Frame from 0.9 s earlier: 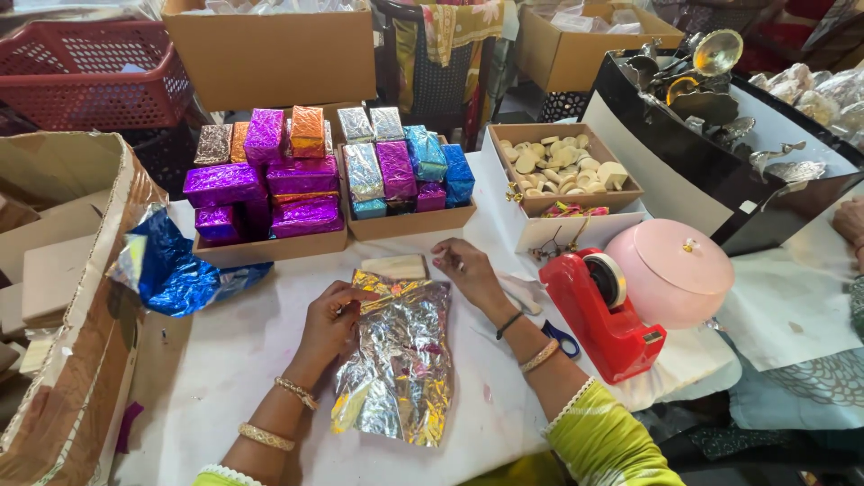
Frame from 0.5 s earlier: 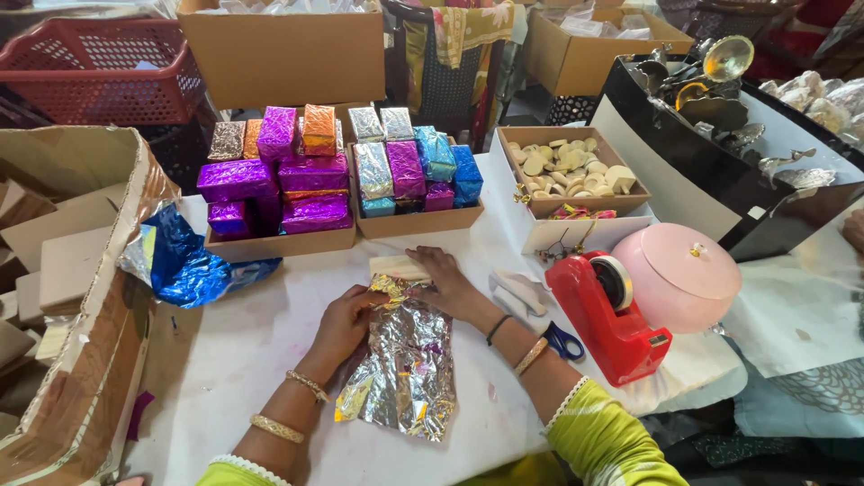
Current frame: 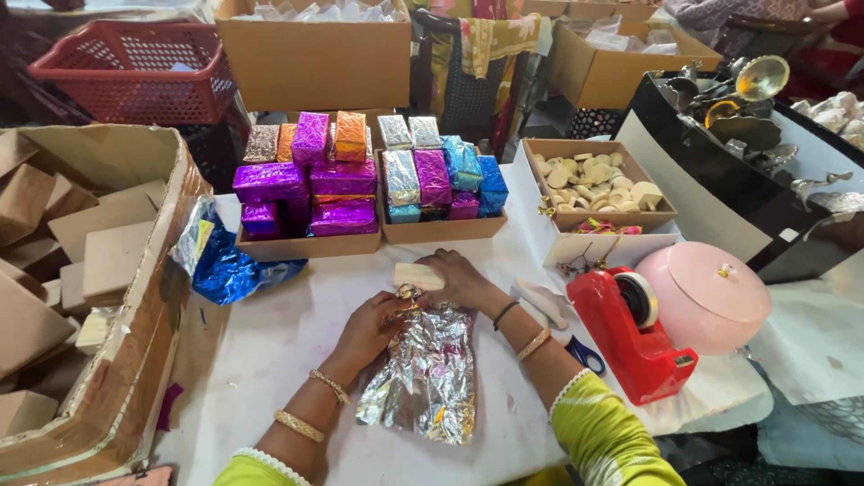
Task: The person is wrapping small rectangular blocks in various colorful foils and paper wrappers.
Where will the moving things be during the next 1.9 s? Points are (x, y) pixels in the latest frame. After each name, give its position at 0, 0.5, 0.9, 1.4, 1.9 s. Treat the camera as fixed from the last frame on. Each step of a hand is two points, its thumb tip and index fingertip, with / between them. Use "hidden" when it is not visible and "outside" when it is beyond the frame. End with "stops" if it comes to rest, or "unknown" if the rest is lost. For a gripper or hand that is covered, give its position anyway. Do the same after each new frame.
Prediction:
silver and gold foil sheet: (424, 369) (427, 364) (418, 367) (401, 350) (400, 345)
small pale wooden block: (419, 277) (452, 283) stops
left hand: (400, 323)/(409, 305) (397, 324)/(407, 300) (393, 328)/(412, 306) (368, 308)/(377, 289) (367, 314)/(377, 290)
right hand: (422, 305)/(418, 263) (462, 315)/(447, 269) (463, 307)/(451, 265) (458, 313)/(451, 271) (460, 310)/(460, 273)

